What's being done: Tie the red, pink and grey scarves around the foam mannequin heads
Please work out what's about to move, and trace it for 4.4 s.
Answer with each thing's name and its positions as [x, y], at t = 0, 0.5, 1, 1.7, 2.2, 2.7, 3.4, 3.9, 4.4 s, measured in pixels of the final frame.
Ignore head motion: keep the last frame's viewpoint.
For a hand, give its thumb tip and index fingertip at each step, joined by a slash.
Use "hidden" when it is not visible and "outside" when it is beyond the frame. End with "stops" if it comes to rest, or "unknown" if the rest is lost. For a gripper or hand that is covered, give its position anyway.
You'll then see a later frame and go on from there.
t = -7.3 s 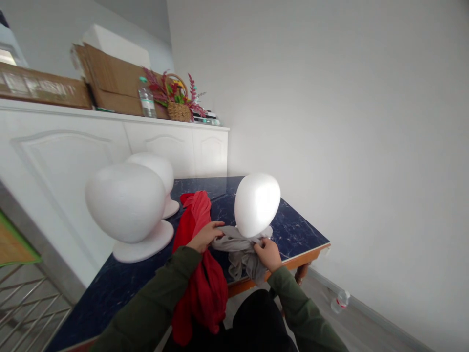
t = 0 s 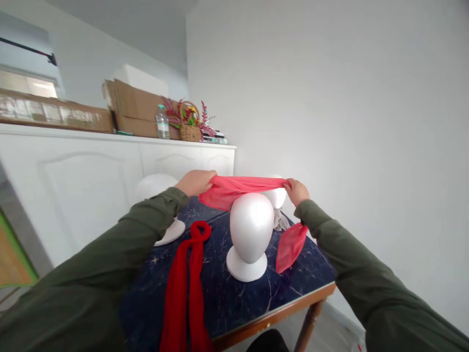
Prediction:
white foam mannequin head: [251, 231] [251, 231] [251, 231] [251, 231] [251, 231] [251, 231] [259, 223] [278, 220] [297, 207]
pink scarf: [245, 187] [223, 252] [244, 270] [246, 272] [244, 276] [243, 283] [247, 266] [259, 259] [290, 237]
left hand: [211, 176]/[211, 178] [225, 242]/[225, 244] [240, 260]/[237, 268] [239, 262]/[242, 260] [244, 267]/[245, 261] unknown

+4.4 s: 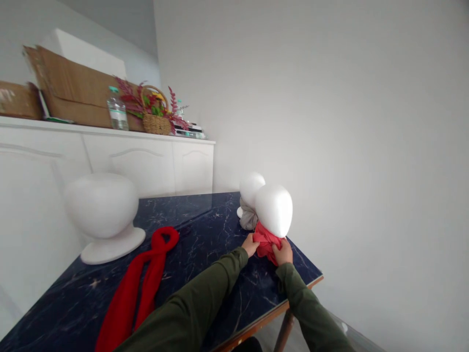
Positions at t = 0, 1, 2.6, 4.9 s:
white foam mannequin head: [103, 210] [103, 210] [102, 211] [214, 286]
red scarf: [138, 284] [148, 310] [191, 293] [162, 255]
left hand: [261, 242]/[260, 235] [150, 321]/[169, 292] [123, 239]/[94, 237] unknown
right hand: [274, 244]/[274, 243] [206, 293]/[209, 302] [193, 291]/[193, 301] [211, 342]/[218, 297]

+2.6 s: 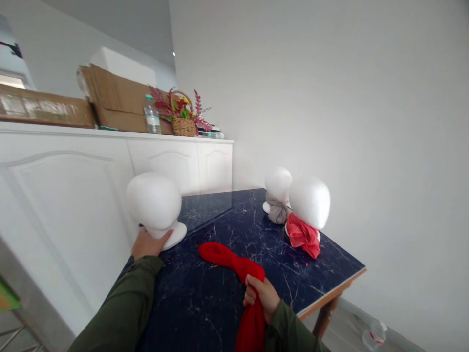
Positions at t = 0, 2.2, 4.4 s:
white foam mannequin head: [155, 204] [265, 270] [265, 270]
red scarf: [248, 276] [217, 242] [268, 328]
right hand: [248, 274]/[248, 284] [274, 320]/[271, 281] [271, 313]/[265, 299]

